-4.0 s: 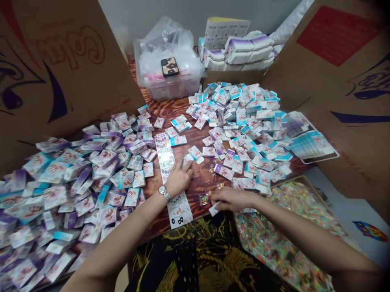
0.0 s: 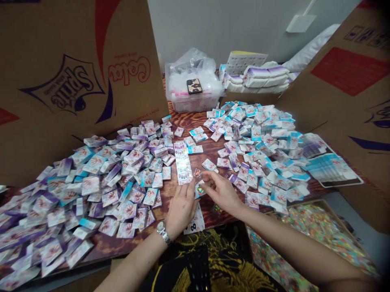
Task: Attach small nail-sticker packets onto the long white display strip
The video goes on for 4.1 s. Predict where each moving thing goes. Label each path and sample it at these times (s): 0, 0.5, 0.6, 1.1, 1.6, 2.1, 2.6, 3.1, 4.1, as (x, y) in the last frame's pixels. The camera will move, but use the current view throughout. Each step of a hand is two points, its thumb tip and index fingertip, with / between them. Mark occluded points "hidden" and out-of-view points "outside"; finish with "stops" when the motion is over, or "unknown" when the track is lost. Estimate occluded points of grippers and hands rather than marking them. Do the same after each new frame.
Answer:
small blue and white nail box: (198, 191) (197, 190) (198, 189) (197, 193) (196, 191) (193, 190) (195, 188) (190, 188) (187, 186)
left hand: (197, 198)/(197, 179) (197, 197)/(196, 181) (197, 197)/(197, 180) (198, 199)/(198, 183) (197, 195)/(195, 178) (193, 196)/(194, 180) (192, 196)/(196, 183) (189, 195)/(191, 183) (188, 195)/(183, 177)
right hand: (203, 185)/(201, 176) (202, 182)/(200, 176) (202, 182)/(200, 176) (200, 187)/(198, 181) (198, 186)/(201, 183) (198, 188)/(195, 190) (198, 198)/(192, 196) (196, 188)/(191, 179) (192, 191)/(183, 182)

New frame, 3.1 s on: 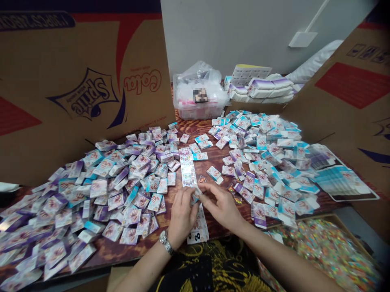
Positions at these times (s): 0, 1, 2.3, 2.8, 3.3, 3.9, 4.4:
white nail-sticker strip: (190, 180) (190, 180) (186, 218) (190, 202) (188, 204) (202, 179) (212, 172)
left hand: (195, 203)/(197, 190) (193, 202)/(189, 183) (185, 194)/(193, 195) (195, 208)/(198, 211) (187, 201)/(191, 202) (193, 199)/(190, 190) (212, 193)/(211, 181)
right hand: (202, 196)/(197, 186) (198, 198)/(189, 188) (198, 240)/(187, 242) (199, 189)/(190, 181) (195, 210)/(188, 209) (205, 180)/(203, 181) (215, 175)/(214, 175)

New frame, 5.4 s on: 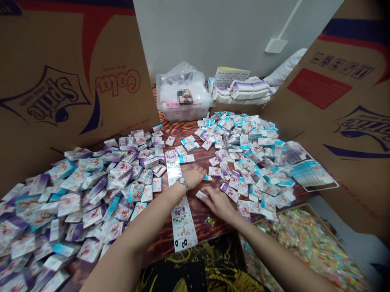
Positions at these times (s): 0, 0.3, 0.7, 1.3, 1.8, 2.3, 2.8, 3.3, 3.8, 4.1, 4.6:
small blue and white nail box: (207, 177) (203, 181) (198, 190) (180, 203) (180, 206) (181, 207) (183, 205) (181, 204) (182, 202) (180, 202) (177, 201)
white nail-sticker strip: (201, 195) (213, 179) (206, 184) (191, 200) (190, 203) (192, 200) hidden hidden hidden hidden hidden
small clear packet of orange candy: hidden hidden hidden (189, 204) (189, 207) (188, 204) (186, 200) (183, 198) (184, 198) (181, 199) hidden
left hand: (201, 177)/(205, 175) (202, 186)/(201, 176) (201, 196)/(199, 182) (191, 210)/(185, 197) (190, 214)/(186, 197) (191, 214)/(187, 201) (184, 210)/(184, 197) (180, 210)/(182, 196) (183, 209)/(180, 196) (180, 208)/(179, 195) (180, 207)/(178, 194)
right hand: (202, 196)/(201, 193) (215, 181)/(214, 181) (208, 185)/(207, 184) (196, 208)/(195, 209) (198, 206)/(193, 207) (197, 211)/(191, 213) (190, 197)/(188, 195) (187, 200)/(181, 195) (186, 198)/(184, 189) (184, 200)/(178, 196) (184, 200)/(183, 198)

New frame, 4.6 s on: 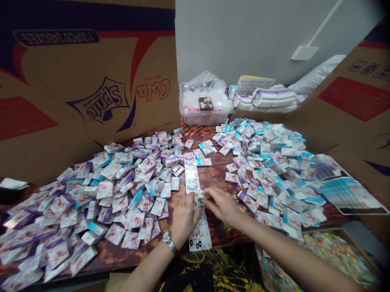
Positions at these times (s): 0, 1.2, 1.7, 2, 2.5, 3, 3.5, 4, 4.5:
white nail-sticker strip: (193, 186) (193, 186) (193, 186) (193, 186) (193, 186) (193, 186) (193, 186) (193, 186) (195, 199)
left hand: (197, 207)/(196, 194) (194, 208)/(197, 194) (198, 210)/(202, 193) (199, 212)/(204, 199) (201, 208)/(202, 198) (197, 209)/(196, 190) (198, 210)/(195, 191) (197, 209)/(193, 188) (139, 170)/(126, 150)
right hand: (204, 200)/(202, 198) (198, 201)/(198, 199) (198, 201)/(201, 194) (199, 206)/(199, 196) (206, 202)/(202, 196) (202, 200)/(199, 197) (204, 204)/(198, 203) (204, 210)/(197, 200) (195, 198)/(190, 179)

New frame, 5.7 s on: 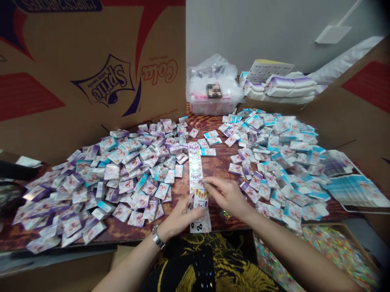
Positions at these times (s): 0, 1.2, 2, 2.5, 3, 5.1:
white nail-sticker strip: (199, 197) (212, 181) hidden hidden hidden (213, 97)
small blue and white nail box: hidden hidden (212, 191) (201, 184) stops
right hand: (207, 185)/(200, 181) (218, 186)/(216, 188) (238, 179)/(235, 181) (249, 163)/(246, 164) (253, 123)/(252, 123) (237, 115)/(238, 114)

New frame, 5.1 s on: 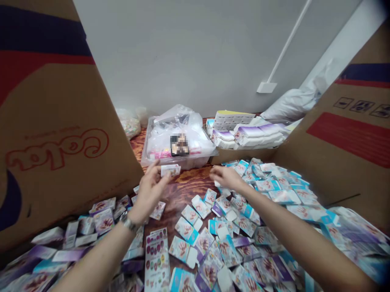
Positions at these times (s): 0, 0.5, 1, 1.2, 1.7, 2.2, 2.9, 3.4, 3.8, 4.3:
white nail-sticker strip: (171, 170) (175, 177) (179, 186) (181, 189) hidden hidden outside outside outside outside
small blue and white nail box: (183, 282) (183, 282) (183, 282) (183, 282) (183, 282) (183, 282) (175, 267) (189, 278) (192, 277) outside
right hand: (211, 176)/(212, 173) (210, 149)/(210, 150) (210, 149)/(209, 150) (203, 172)/(202, 165) unknown

